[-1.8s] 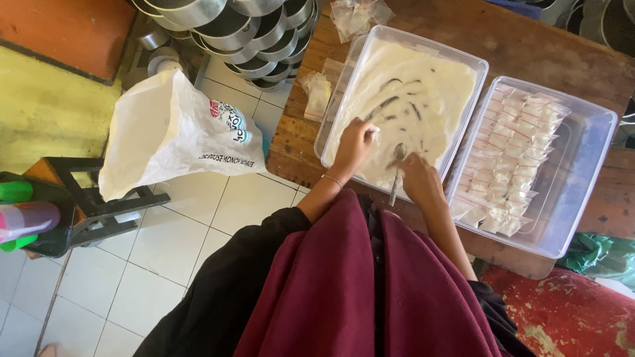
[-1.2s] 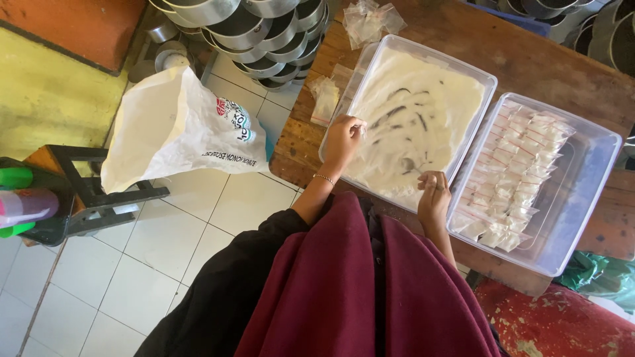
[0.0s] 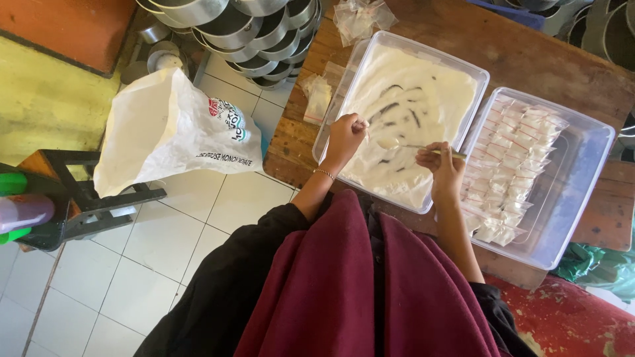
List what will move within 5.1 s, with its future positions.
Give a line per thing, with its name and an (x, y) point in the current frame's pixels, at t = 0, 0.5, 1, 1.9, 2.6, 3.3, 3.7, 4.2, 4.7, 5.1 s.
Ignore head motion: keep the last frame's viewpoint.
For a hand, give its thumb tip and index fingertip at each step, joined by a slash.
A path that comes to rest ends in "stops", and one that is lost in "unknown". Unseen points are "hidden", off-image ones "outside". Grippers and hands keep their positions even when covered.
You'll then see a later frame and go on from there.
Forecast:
metal spoon: (422, 148) (404, 131) (383, 121) (458, 149) (401, 134) (414, 142) (420, 138) (408, 114) (385, 117) (401, 160)
small clear zip bag: (363, 128) (370, 128) (376, 123) (361, 128) (351, 119) (355, 119) (364, 122) (376, 125) (382, 120) (372, 116)
left hand: (363, 131)/(366, 128) (370, 132)/(372, 129) (378, 128)/(380, 124) (364, 123)/(361, 124) (358, 117)/(354, 117) (356, 121)/(354, 116) (364, 125)/(363, 123) (373, 124)/(374, 121) (374, 121)/(374, 119) (370, 113)/(367, 114)
right hand: (449, 143)/(431, 148) (425, 122)/(411, 133) (381, 115)/(388, 124) (470, 153)/(456, 156) (422, 130)/(402, 131) (449, 131)/(426, 138) (470, 124)/(443, 136) (436, 89)/(421, 111) (381, 107)/(395, 121) (396, 166)/(403, 164)

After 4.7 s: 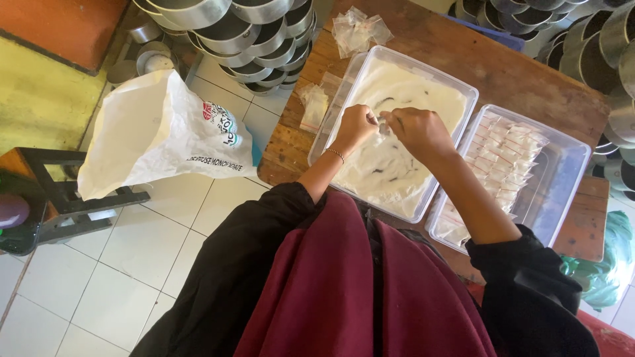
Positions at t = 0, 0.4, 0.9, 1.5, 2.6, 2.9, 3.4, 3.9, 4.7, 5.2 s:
metal spoon: (393, 122) (402, 166) (399, 189) (404, 196) stops
small clear zip bag: (382, 127) (372, 122) (379, 127) (388, 146) (402, 151) (420, 162) (458, 195) (478, 233) (479, 226) hidden
left hand: (374, 128)/(374, 126) (370, 119)/(367, 120) (381, 125)/(375, 127) (391, 136)/(388, 128) (409, 142)/(407, 140) (427, 151)/(427, 149) (462, 182)/(464, 180) (469, 226)/(476, 221) (468, 223)/(472, 220) (408, 158)/(406, 154)
right hand: (385, 114)/(398, 128) (394, 173)/(401, 171) (396, 200)/(407, 192) (398, 140)/(400, 140) (413, 145)/(414, 146) (435, 157)/(431, 157) (469, 195)/(471, 196) (488, 236)/(490, 234) (486, 230)/(493, 223) (416, 160)/(411, 155)

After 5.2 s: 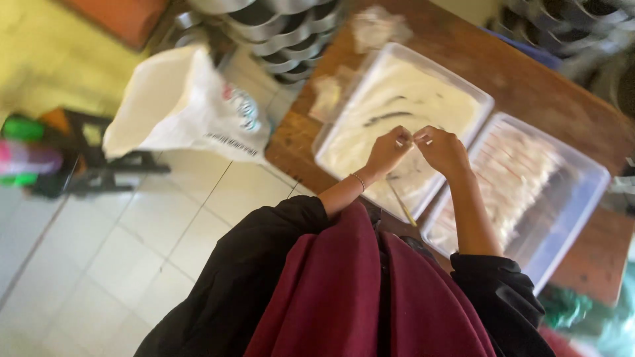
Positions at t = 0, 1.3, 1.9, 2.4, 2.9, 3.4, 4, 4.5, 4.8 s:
small clear zip bag: hidden (315, 92) (316, 99) (328, 114) (375, 128) (386, 140) (384, 141) (389, 132) (381, 133)
left hand: (413, 142)/(411, 139) (282, 136)/(285, 134) (287, 134)/(290, 131) (328, 116)/(326, 106) (370, 124)/(373, 121) (386, 138)/(386, 135) (382, 141)/(385, 139) (383, 140)/(378, 136) (378, 136)/(381, 130)
right hand: (421, 145)/(417, 140) (314, 110)/(320, 105) (318, 102)/(318, 105) (335, 115)/(335, 112) (382, 127)/(386, 119) (377, 140)/(387, 134) (387, 145)/(387, 144) (390, 142)/(390, 144) (384, 142)/(385, 143)

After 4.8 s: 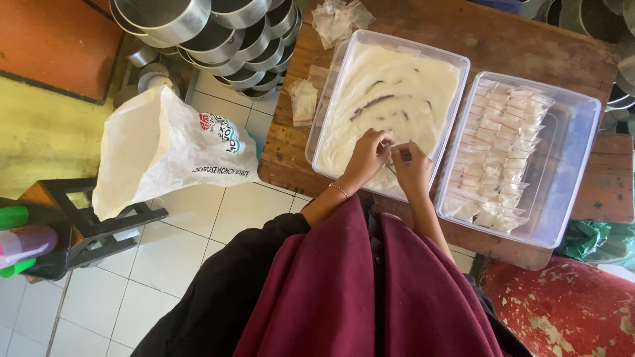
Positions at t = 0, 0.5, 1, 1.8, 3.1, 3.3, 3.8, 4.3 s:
metal spoon: (393, 172) (400, 179) (409, 156) (390, 158) (410, 130) (406, 124) (397, 114) (397, 112)
small clear zip bag: (391, 144) (361, 136) (343, 128) (339, 135) (367, 136) (366, 133) (360, 127) (354, 125)
left hand: (389, 149)/(392, 142) (357, 133)/(362, 126) (344, 130)/(340, 129) (343, 135)/(338, 133) (368, 134)/(365, 135) (367, 132)/(365, 132) (359, 127)/(359, 128) (353, 124)/(351, 124)
right hand: (394, 152)/(395, 152) (408, 187)/(409, 186) (419, 168)/(416, 161) (406, 151)/(391, 151) (449, 115)/(430, 127) (441, 106)/(424, 120) (428, 93)/(411, 107) (439, 90)/(420, 105)

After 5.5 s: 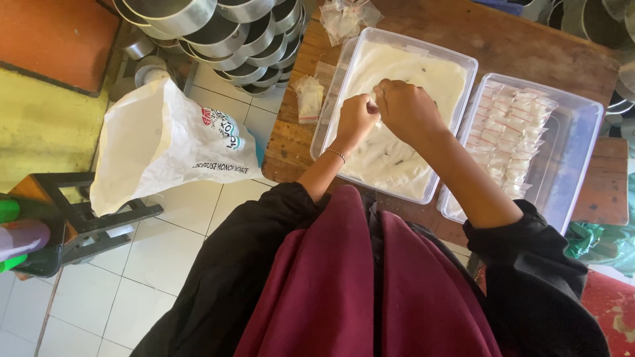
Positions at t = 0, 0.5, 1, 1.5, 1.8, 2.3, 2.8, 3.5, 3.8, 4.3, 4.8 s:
metal spoon: (380, 105) (426, 94) (382, 152) (410, 141) (418, 144) (430, 123) (416, 116) (430, 122) (412, 173) (414, 179) (414, 179)
small clear zip bag: (375, 112) (363, 111) (348, 116) (352, 120) (367, 125) (383, 129) (392, 127) (383, 122) (378, 117) (390, 131) (385, 135)
left hand: (375, 112)/(373, 113) (358, 104)/(355, 107) (348, 111)/(342, 113) (354, 116)/(349, 117) (369, 122)/(366, 121) (382, 124)/(381, 124) (391, 122)/(389, 122) (382, 119)/(379, 116) (383, 114)/(378, 114) (387, 120)/(386, 120) (381, 129)/(381, 123)
right hand: (382, 88)/(387, 101) (444, 85)/(433, 92) (400, 142)/(385, 149) (450, 132)/(429, 139) (462, 134)/(441, 143) (481, 107)/(457, 120) (423, 98)/(420, 111) (433, 125)/(430, 125) (409, 193)/(408, 186) (400, 143)/(411, 127) (394, 130)/(395, 126)

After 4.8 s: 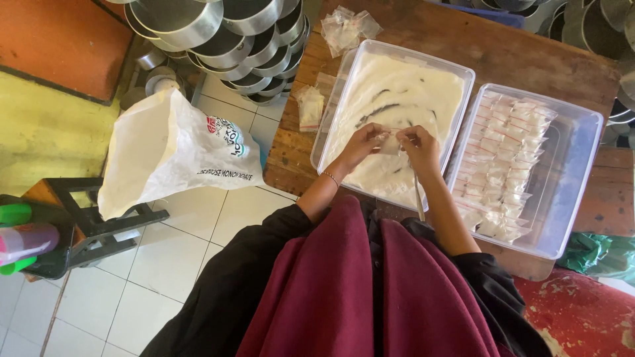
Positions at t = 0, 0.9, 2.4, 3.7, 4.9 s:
small clear zip bag: (390, 143) (393, 140) (457, 165) (536, 127) hidden
left hand: (386, 137)/(386, 130) (395, 133)/(396, 133) (462, 150)/(462, 148) (520, 145)/(527, 135) (383, 93)/(387, 82)
right hand: (399, 137)/(400, 134) (402, 134)/(402, 134) (467, 163)/(466, 165) (544, 127)/(546, 125) (421, 78)/(421, 60)

